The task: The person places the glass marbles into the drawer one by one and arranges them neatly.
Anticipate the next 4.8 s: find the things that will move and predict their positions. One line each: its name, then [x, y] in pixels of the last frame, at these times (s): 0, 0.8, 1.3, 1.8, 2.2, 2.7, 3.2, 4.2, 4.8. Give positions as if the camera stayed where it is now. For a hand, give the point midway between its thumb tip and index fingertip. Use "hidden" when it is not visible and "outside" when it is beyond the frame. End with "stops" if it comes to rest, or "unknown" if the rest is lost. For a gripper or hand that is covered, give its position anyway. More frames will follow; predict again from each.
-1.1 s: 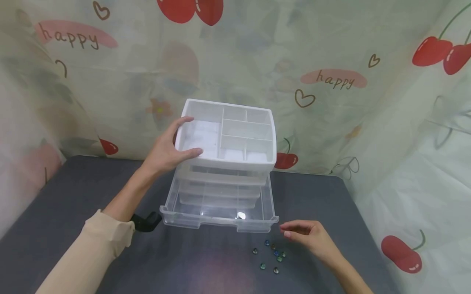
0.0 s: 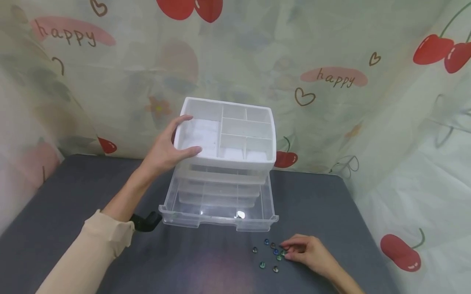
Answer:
green glass marble: [283, 252] [283, 247] [283, 236] [283, 216] [281, 204] [280, 194] [271, 186] [227, 181] [217, 187]
right hand: [281, 246] [279, 241] [280, 232] [280, 213] [280, 203] [279, 192] [270, 185] [225, 181] [215, 188]

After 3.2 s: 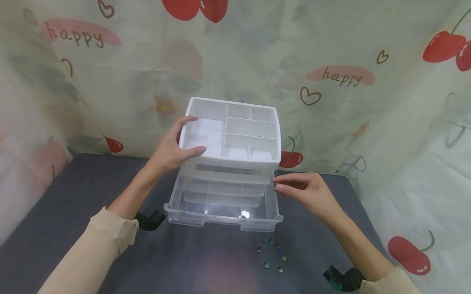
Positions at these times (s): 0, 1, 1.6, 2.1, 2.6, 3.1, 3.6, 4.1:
green glass marble: [276, 185] [231, 180] [221, 187] [221, 192] [239, 215] stops
right hand: [274, 184] [229, 181] [220, 188] [221, 191] [221, 190] [223, 184] [240, 179] [262, 181]

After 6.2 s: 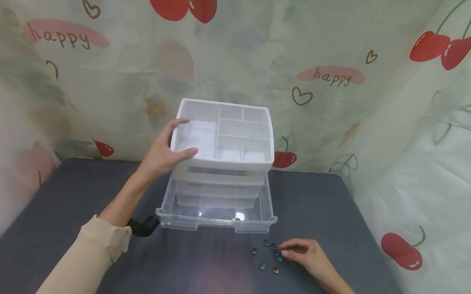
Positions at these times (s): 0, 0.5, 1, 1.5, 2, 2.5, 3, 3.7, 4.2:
green glass marble: [280, 259] [280, 259] [278, 257] [281, 251] [280, 241] [283, 226] [282, 215] [275, 199] [258, 192]
right hand: [278, 246] [277, 252] [274, 252] [278, 247] [277, 237] [278, 223] [278, 212] [271, 198] [256, 192]

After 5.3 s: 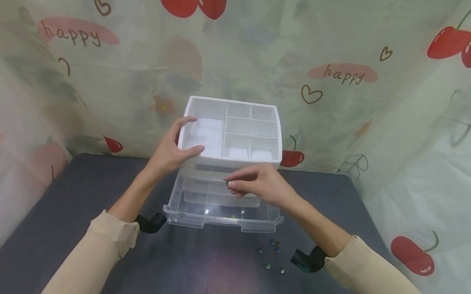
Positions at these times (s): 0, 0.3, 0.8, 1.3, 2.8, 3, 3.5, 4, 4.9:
green glass marble: [228, 183] [220, 189] [217, 195] [216, 204] [228, 215] stops
right hand: [227, 183] [220, 189] [218, 195] [219, 200] [264, 205] [273, 214] [288, 231] [284, 249] [279, 263]

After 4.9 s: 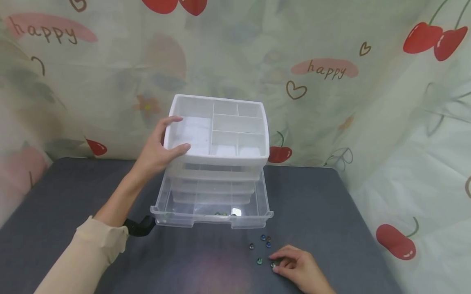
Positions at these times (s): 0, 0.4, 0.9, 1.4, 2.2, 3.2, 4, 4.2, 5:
dark glass marble: [273, 265] [272, 263] [272, 255] [274, 246] [278, 224] [274, 198] [243, 188] [235, 187] [209, 181]
right hand: [270, 258] [268, 257] [270, 250] [271, 243] [276, 221] [272, 197] [245, 189] [236, 188] [211, 183]

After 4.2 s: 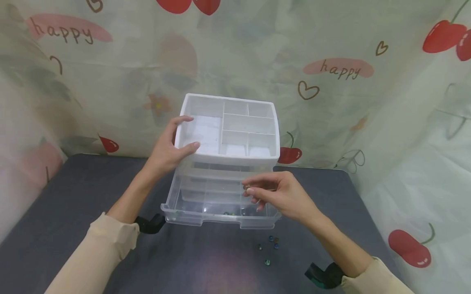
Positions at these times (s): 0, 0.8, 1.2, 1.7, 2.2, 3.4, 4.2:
dark glass marble: [247, 188] [221, 181] [216, 188] [216, 196] [218, 213] stops
right hand: [246, 188] [221, 183] [216, 188] [217, 195] [217, 195] [239, 188] [270, 205]

